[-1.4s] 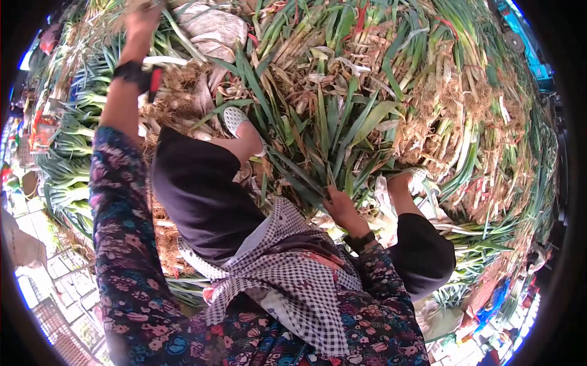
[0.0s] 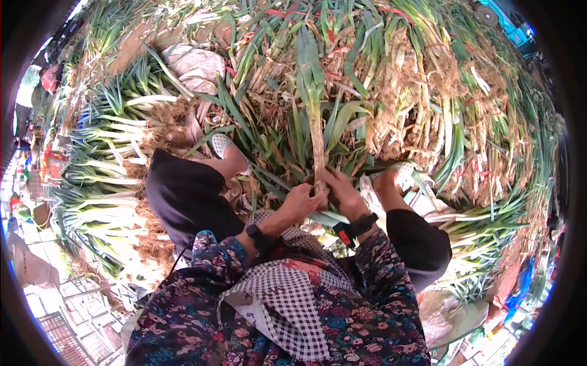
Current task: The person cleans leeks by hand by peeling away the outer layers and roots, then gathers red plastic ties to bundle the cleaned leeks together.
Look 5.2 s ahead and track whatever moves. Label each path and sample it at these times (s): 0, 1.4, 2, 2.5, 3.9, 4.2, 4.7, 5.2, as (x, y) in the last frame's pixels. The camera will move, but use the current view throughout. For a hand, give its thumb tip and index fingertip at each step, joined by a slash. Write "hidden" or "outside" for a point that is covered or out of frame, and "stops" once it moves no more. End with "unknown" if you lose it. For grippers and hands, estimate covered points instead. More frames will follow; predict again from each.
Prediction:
leek with green leaves: (315, 114) (333, 174) (362, 173) (478, 183) (372, 113) (353, 118) (370, 130) (351, 123)
left hand: (325, 190)/(315, 197) (328, 135)/(324, 136) (351, 133)/(349, 131) (497, 166)/(496, 135) (333, 123)/(323, 114) (350, 118)/(347, 111) (366, 140)/(364, 140) (350, 92)/(363, 98)
right hand: (325, 169)/(317, 170) (353, 258)/(364, 237) (383, 232)/(368, 222) (413, 279)/(422, 253) (369, 188)/(374, 178) (353, 196)/(359, 183) (361, 193)/(363, 185) (349, 195)/(351, 185)

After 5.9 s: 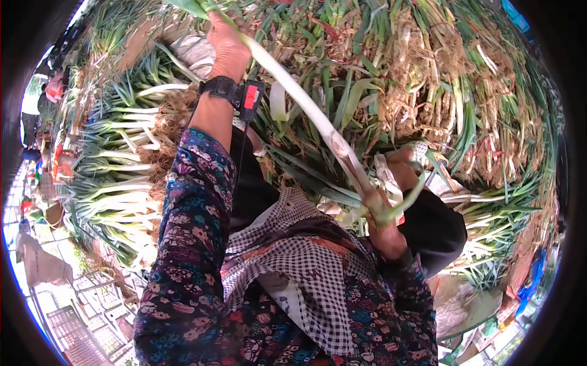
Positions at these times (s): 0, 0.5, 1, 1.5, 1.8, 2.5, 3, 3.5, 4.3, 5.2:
leek with green leaves: (273, 68) (243, 68) (241, 87) (255, 80) (238, 73) (144, 128) hidden hidden hidden hidden
thick leek with broad green leaves: hidden hidden hidden hidden hidden hidden (329, 26) (350, 73) (351, 87) (355, 83)
left hand: (210, 12)/(233, 14) (195, 23)/(212, 25) (202, 21)/(215, 22) (231, 36)/(235, 44) (217, 40)/(220, 42) (135, 110)/(127, 115) (201, 47)/(205, 49) (342, 70)/(348, 82) (311, 29)/(338, 31) (325, 44)/(318, 34)
right hand: (369, 206)/(363, 197) (372, 175)/(371, 173) (304, 160)/(303, 145) (347, 173)/(352, 152) (291, 142)/(299, 131) (341, 70)/(343, 71) (332, 58)/(331, 45) (356, 171)/(350, 169) (349, 158)/(355, 142) (355, 179)/(345, 177)

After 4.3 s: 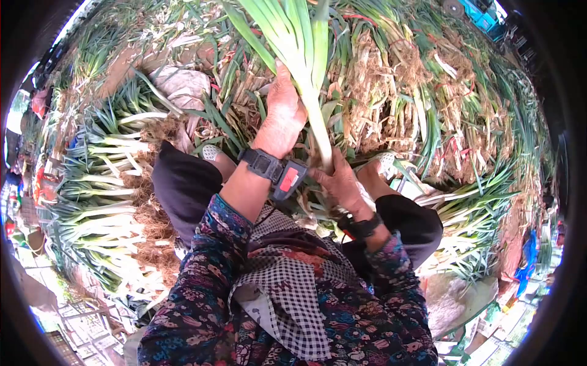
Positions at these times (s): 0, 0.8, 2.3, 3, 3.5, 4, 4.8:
thick leek with broad green leaves: (312, 105) (315, 101) (316, 114) (317, 129) (308, 107) (346, 105) (293, 124)
left hand: (277, 59)/(299, 59) (288, 71)/(283, 63) (307, 97)/(306, 87) (335, 162)/(333, 153) (320, 96)/(313, 96) (336, 111)/(334, 117) (264, 65)/(299, 79)
right hand: (315, 167)/(319, 153) (320, 180)/(312, 180) (322, 188)/(328, 180) (319, 180)/(319, 181) (314, 178)/(320, 168) (354, 183)/(345, 180) (332, 139)/(322, 142)

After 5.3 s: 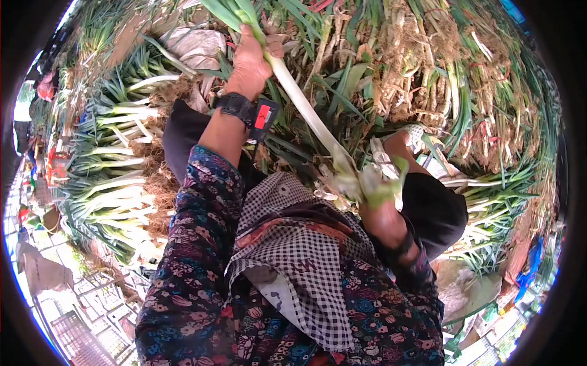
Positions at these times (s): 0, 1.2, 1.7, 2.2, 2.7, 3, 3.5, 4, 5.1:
thick leek with broad green leaves: (284, 78) (159, 81) (141, 111) hidden hidden hidden hidden hidden hidden
slender leek with green leaves: hidden (323, 34) (317, 36) (315, 31) (392, 114) (393, 110) (385, 110) (362, 87) (352, 102)
left hand: (242, 22)/(271, 30) (132, 56)/(140, 52) (127, 92)/(132, 92) (295, 31)/(299, 40) (373, 80)/(368, 78) (365, 67)/(358, 64) (346, 96)/(344, 88) (348, 76)/(351, 72) (325, 70)/(348, 78)
right hand: (358, 196)/(356, 182) (290, 149)/(290, 143) (311, 69)/(323, 67) (328, 96)/(323, 95) (381, 184)/(368, 180) (380, 175)/(369, 171) (366, 150)/(365, 146) (353, 157)/(355, 154) (362, 170)/(371, 161)

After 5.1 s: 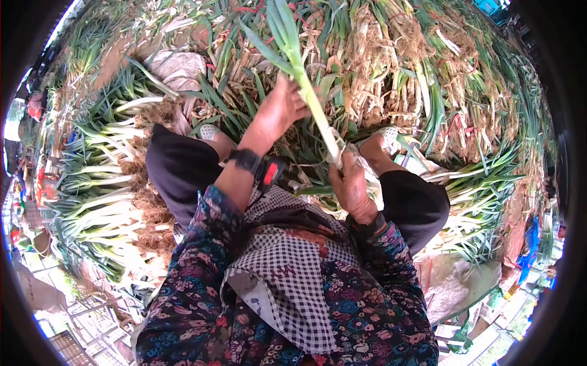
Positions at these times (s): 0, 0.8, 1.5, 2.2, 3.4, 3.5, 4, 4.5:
slender leek with green leaves: (312, 101) (274, 78) (205, 71) (186, 68) (185, 80) (182, 82) (203, 75) (201, 59)
left hand: (289, 78)/(312, 84) (234, 38)/(251, 36) (154, 31)/(173, 13) (151, 45)/(164, 36) (151, 57)/(164, 53) (143, 62)/(155, 57) (154, 58)/(165, 55) (161, 49)/(176, 40)
right hand: (333, 166)/(340, 157) (346, 134)/(347, 134) (339, 192)/(339, 189) (234, 106)/(230, 101) (265, 93)/(265, 97) (286, 110)/(287, 114) (268, 115)/(272, 103) (268, 100)/(276, 95)

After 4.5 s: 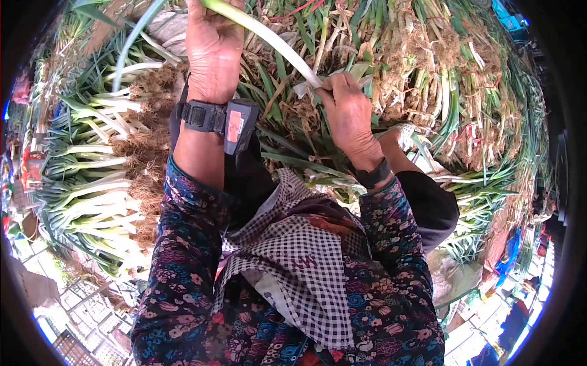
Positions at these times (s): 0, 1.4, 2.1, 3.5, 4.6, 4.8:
slender leek with green leaves: (252, 26) (262, 36) (276, 42) (273, 68) (280, 56) (468, 135)
left hand: (184, 4)/outside (217, 10)/(230, 12) (233, 10)/(247, 14) (215, 9)/(252, 13) outside (512, 73)/(496, 61)
right hand: (320, 92)/(332, 88) (334, 104)/(345, 95) (339, 109)/(345, 104) (361, 169)/(360, 169) (401, 209)/(417, 187) (402, 210)/(410, 194)

